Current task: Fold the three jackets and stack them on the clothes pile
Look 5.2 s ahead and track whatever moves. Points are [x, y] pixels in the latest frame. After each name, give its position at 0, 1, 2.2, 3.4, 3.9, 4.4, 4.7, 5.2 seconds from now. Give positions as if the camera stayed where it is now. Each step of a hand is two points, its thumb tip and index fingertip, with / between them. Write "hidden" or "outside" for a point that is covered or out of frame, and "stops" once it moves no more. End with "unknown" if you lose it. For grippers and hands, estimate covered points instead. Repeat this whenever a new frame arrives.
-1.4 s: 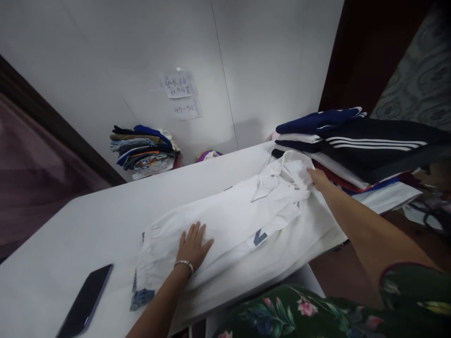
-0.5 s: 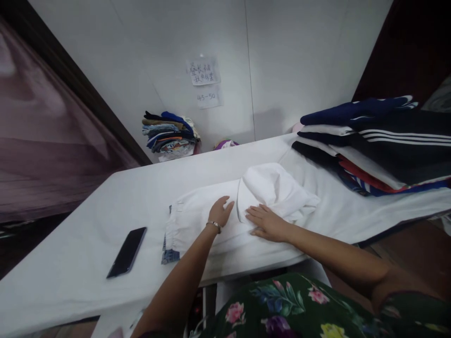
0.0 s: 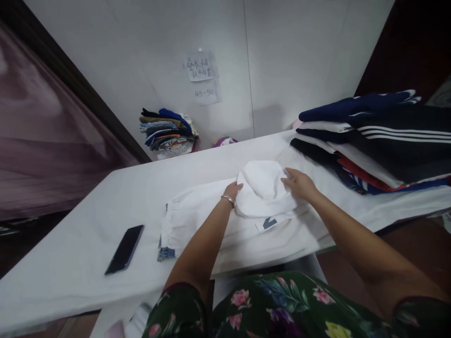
white hooded jacket with denim hem: [233, 211] [241, 205] [233, 210] [228, 211] [227, 211] [224, 216] [220, 217] [220, 215]
left hand: [244, 185]/[244, 184] [266, 136]/[263, 144] [221, 195]/[225, 196] [238, 179]/[237, 182] [233, 182]/[230, 178] [244, 207]/[237, 196] stops
right hand: [284, 179]/[284, 171] [292, 181]/[291, 172] [285, 195]/[283, 182] [260, 184]/[260, 177] [259, 185]/[261, 179] [264, 199]/[262, 187] [271, 208]/[268, 195] [271, 199]/[272, 186]

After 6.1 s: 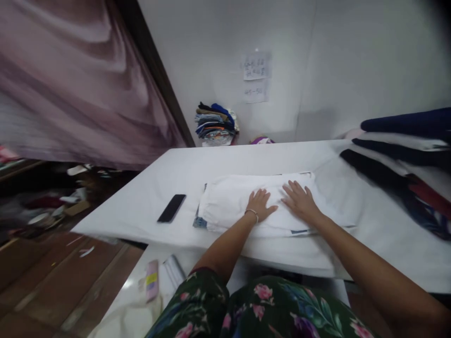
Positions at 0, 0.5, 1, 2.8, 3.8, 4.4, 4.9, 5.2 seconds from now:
white hooded jacket with denim hem: [259, 205] [265, 207] [264, 203] [297, 199] [299, 197] [296, 198] [293, 201] [294, 202]
left hand: [277, 206]/[270, 194] [222, 199]/[211, 192] [211, 193]/[207, 198] [330, 175]/[315, 165] [306, 205]/[302, 195] [295, 205]/[288, 191] [294, 208]/[289, 195] [293, 187]/[284, 179]
right hand: [285, 199]/[284, 188] [281, 211]/[280, 198] [267, 204]/[268, 191] [330, 186]/[310, 179] [320, 191]/[324, 180] [298, 181]/[299, 167] [293, 181]/[299, 174] [293, 180]/[298, 173]

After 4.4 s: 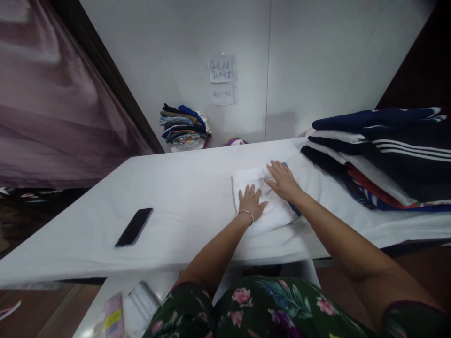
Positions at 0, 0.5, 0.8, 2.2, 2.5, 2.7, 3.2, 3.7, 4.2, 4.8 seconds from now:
white hooded jacket with denim hem: [266, 195] [265, 198] [266, 199] [266, 199] [264, 198] [265, 198] [258, 202] stops
left hand: [266, 201]/[260, 190] [266, 204]/[261, 193] [264, 185]/[256, 178] [242, 183]/[232, 180] [243, 191]/[233, 190] [247, 191]/[246, 197] [234, 198]/[231, 198] [261, 214]/[257, 200] [245, 218]/[240, 201] [211, 232]/[229, 212]
right hand: [266, 179]/[266, 166] [264, 179]/[268, 172] [263, 179]/[268, 172] [276, 201]/[275, 191] [282, 191]/[285, 181] [284, 192]/[286, 183] [277, 203]/[280, 189] [257, 184]/[262, 175] [281, 181]/[284, 178] [287, 208]/[294, 197]

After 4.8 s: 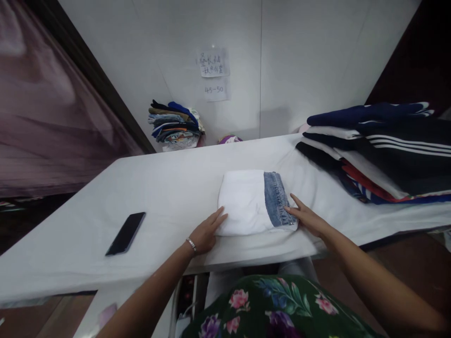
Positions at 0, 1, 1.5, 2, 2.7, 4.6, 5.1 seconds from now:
white hooded jacket with denim hem: [256, 202] [254, 201] [252, 180] [256, 196] [255, 197] [248, 197] [246, 199]
left hand: [209, 234]/[227, 213] [220, 211]/[224, 199] [210, 161]/[213, 166] [228, 178]/[223, 180] [251, 191]/[243, 183] [229, 191]/[220, 187] unknown
right hand: [286, 206]/[291, 194] [287, 212]/[280, 195] [286, 158]/[281, 158] [274, 171]/[275, 172] [259, 186]/[261, 178] [264, 215]/[266, 197] [268, 214]/[271, 199]

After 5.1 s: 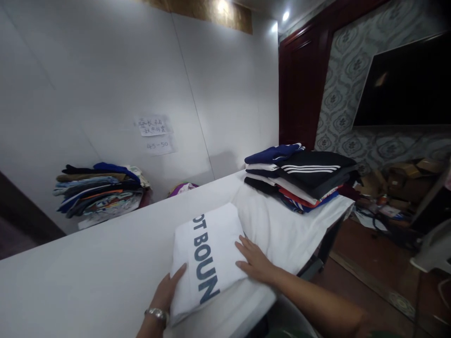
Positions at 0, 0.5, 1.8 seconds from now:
white hooded jacket with denim hem: [210, 256] [212, 251] [218, 249]
right hand: [237, 264]/[236, 244] [220, 248]/[219, 231] [240, 232]/[240, 232]

